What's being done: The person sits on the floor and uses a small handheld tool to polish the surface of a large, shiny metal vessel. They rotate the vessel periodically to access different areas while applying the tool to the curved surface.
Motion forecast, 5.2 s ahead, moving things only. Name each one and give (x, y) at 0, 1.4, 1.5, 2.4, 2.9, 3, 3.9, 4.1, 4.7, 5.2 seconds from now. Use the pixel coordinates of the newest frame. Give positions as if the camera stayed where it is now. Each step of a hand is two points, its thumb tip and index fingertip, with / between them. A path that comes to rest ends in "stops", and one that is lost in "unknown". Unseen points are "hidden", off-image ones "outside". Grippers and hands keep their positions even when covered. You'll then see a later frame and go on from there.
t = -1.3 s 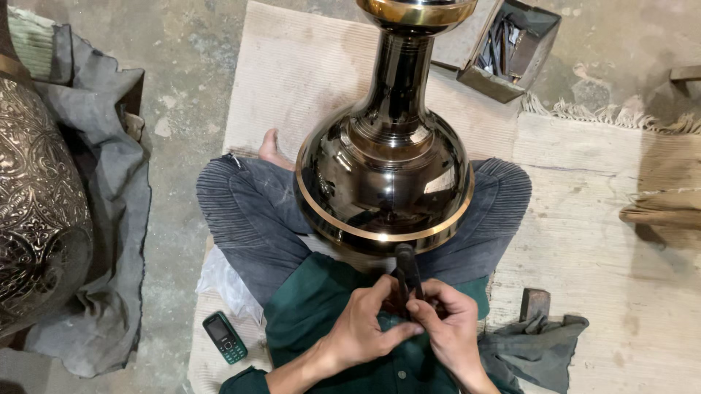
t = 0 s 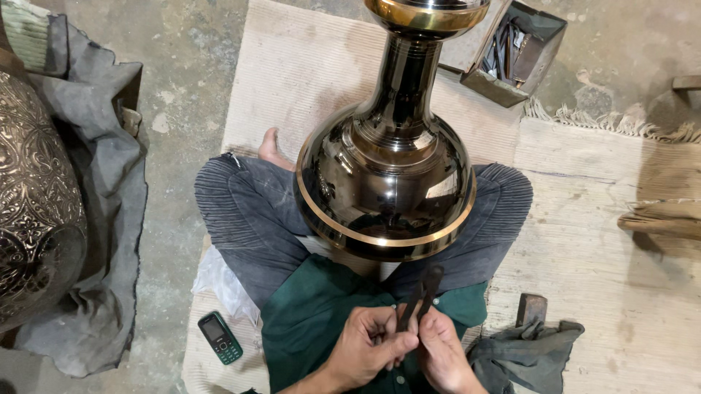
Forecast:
glossy black and brass vessel: (394, 134) (394, 134) (394, 134) (394, 127) (392, 130) (392, 131) (392, 123) (393, 121) stops
dark metal divider compass: (422, 298) (421, 305) (422, 302) (480, 167) (486, 171) (485, 172) (456, 154) (450, 145) (439, 146) (433, 141)
left hand: (413, 337)/(395, 350) (411, 327)/(417, 344) (419, 324)/(413, 335) (415, 227)/(398, 202) (418, 228)/(406, 195) (417, 228)/(406, 196) (416, 221)/(413, 179) (415, 224)/(410, 171) (418, 218)/(412, 169) (419, 218)/(413, 171)
right hand: (432, 317)/(415, 339) (445, 318)/(424, 347) (443, 318)/(422, 328) (502, 171)/(495, 160) (507, 170)/(501, 148) (508, 172)/(502, 150) (462, 172)/(454, 132) (456, 162)/(441, 125) (454, 161)/(434, 133) (450, 156)/(428, 127)

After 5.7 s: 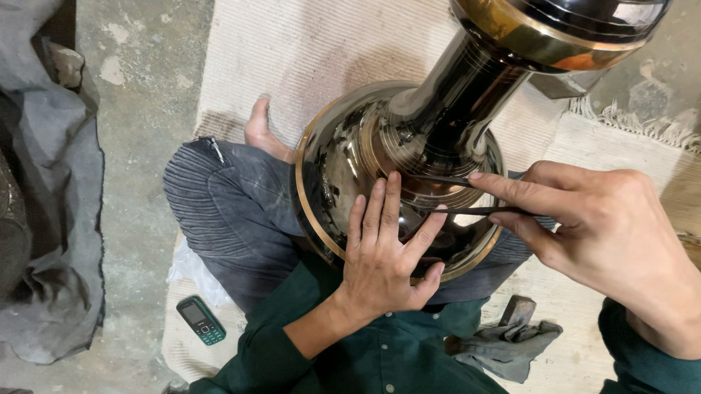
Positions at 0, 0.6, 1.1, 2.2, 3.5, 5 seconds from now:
dark metal divider compass: (484, 197) (453, 192) (422, 200) stops
left hand: (439, 263)/(443, 209) (404, 262)/(388, 259) (393, 259)/(385, 257) (368, 197)/(344, 145) (343, 177)/(341, 127) (343, 180)/(344, 127)
right hand: (503, 223)/(479, 179) (474, 212)/(422, 170) (449, 183)/(400, 173) (427, 201)/(400, 173) (450, 193)/(388, 171) (437, 193)/(397, 169)

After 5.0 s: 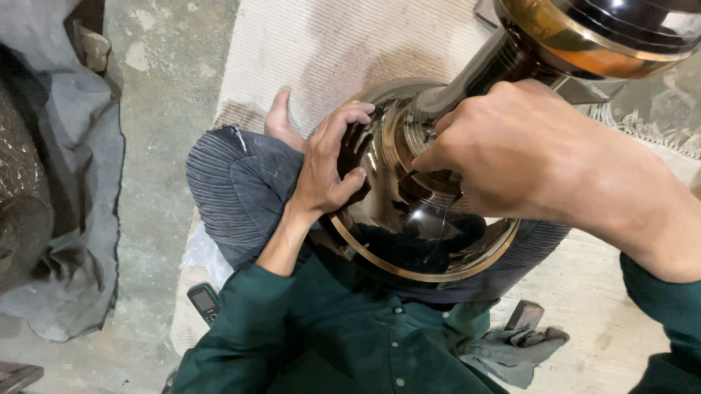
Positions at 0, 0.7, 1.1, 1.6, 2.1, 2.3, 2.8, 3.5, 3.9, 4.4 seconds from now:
dark metal divider compass: (438, 193) (481, 198) (525, 235) (532, 217) (537, 211) (517, 201) (498, 197) (490, 196) (493, 194) (445, 178)
left hand: (362, 172)/(365, 120) (532, 105)/outside (571, 97)/outside (542, 109)/(522, 19) (440, 238)/(435, 203) (432, 233)/(443, 217) (435, 235)/(457, 202) (437, 236)/(457, 203) (433, 238)/(450, 203) (397, 228)/(360, 187)
right hand: (459, 187)/(418, 163) (501, 218)/(450, 185) (542, 263)/(524, 220) (550, 243)/(541, 201) (558, 237)/(561, 196) (536, 223)/(530, 189) (516, 226)/(505, 186) (516, 226)/(496, 185) (514, 218)/(483, 178) (482, 190)/(426, 169)

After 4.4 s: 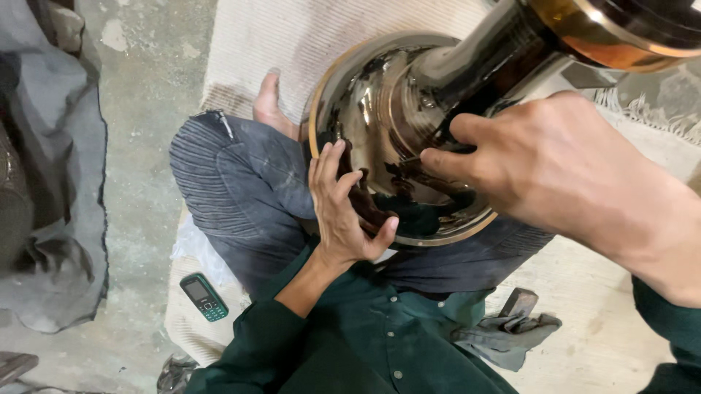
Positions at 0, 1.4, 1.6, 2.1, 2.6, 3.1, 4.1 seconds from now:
glossy black and brass vessel: (455, 98) (453, 92) (458, 90) (468, 92) (470, 89) (461, 97) (464, 99)
dark metal divider compass: (449, 159) (443, 149) (466, 153) (505, 188) (509, 171) (490, 173) (488, 174)
left hand: (396, 212)/(356, 168) (387, 202)/(345, 148) (415, 115)/(394, 32) (562, 82)/(553, 5) (453, 128)/(419, 64) (439, 226)/(447, 181) (440, 226)/(449, 181)
right hand: (488, 171)/(428, 149) (483, 158)/(431, 136) (489, 175)/(446, 148) (523, 219)/(508, 169) (521, 202)/(518, 152) (497, 201)/(490, 151) (494, 202)/(483, 153)

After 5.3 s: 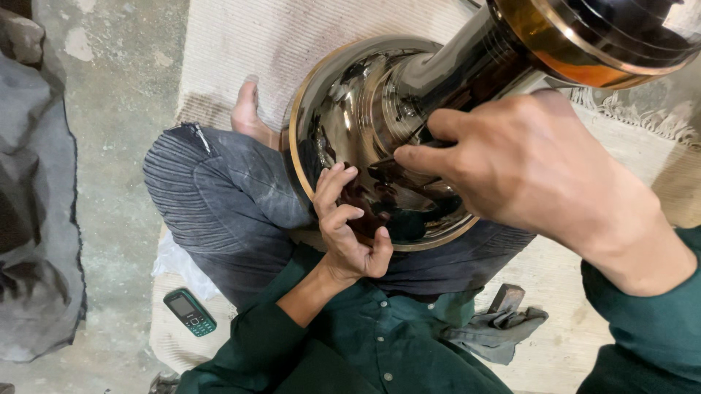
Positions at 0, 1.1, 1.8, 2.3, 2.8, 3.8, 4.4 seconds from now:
dark metal divider compass: (427, 155) (394, 158) (407, 154) (468, 182) (474, 199) (488, 192) (468, 194)
left hand: (383, 223)/(356, 209) (379, 221)/(356, 203) (364, 204)/(336, 176) (518, 109)/(548, 24) (554, 90)/(518, 0) (422, 203)/(357, 133) (431, 204)/(368, 137)
right hand: (445, 166)/(405, 150) (442, 150)/(390, 126) (443, 158)/(390, 140) (473, 193)/(426, 165) (488, 226)/(466, 184) (509, 225)/(505, 174) (486, 228)/(479, 178)

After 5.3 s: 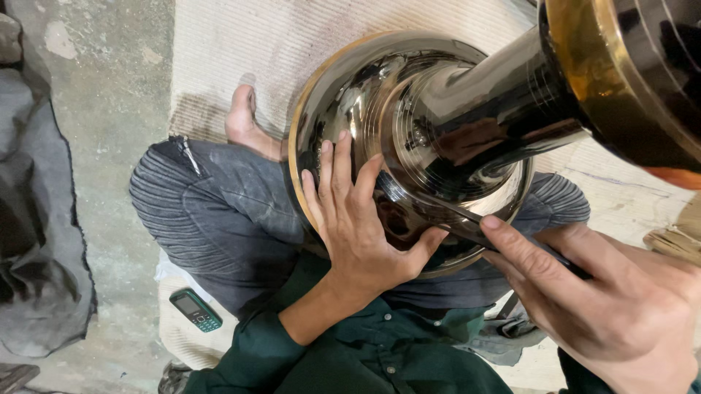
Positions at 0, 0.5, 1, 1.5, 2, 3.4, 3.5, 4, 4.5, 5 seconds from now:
glossy black and brass vessel: (471, 123) (468, 123) (458, 120) (439, 113) (435, 112) (459, 120) (462, 133) (443, 136) (341, 148) (379, 127)
dark metal divider compass: (482, 228) (479, 224) (473, 218) (410, 189) (397, 185) (477, 234) (545, 266) (582, 256) (538, 252) (551, 256)
left hand: (443, 224)/(371, 153) (443, 226)/(370, 153) (407, 236)/(329, 158) (398, 234)/(319, 153) (396, 234)/(319, 155) (376, 223)/(319, 150) (357, 219)/(300, 136) (367, 182)/(332, 106) (292, 203)/(281, 175) (323, 191)/(304, 150)
right hand: (505, 270)/(497, 224) (496, 267)/(485, 220) (487, 252)/(441, 200) (442, 205)/(403, 168) (442, 205)/(401, 173) (494, 271)/(493, 228) (533, 279)/(588, 252) (547, 254)/(593, 248) (515, 253)/(559, 248) (525, 248)/(560, 246)

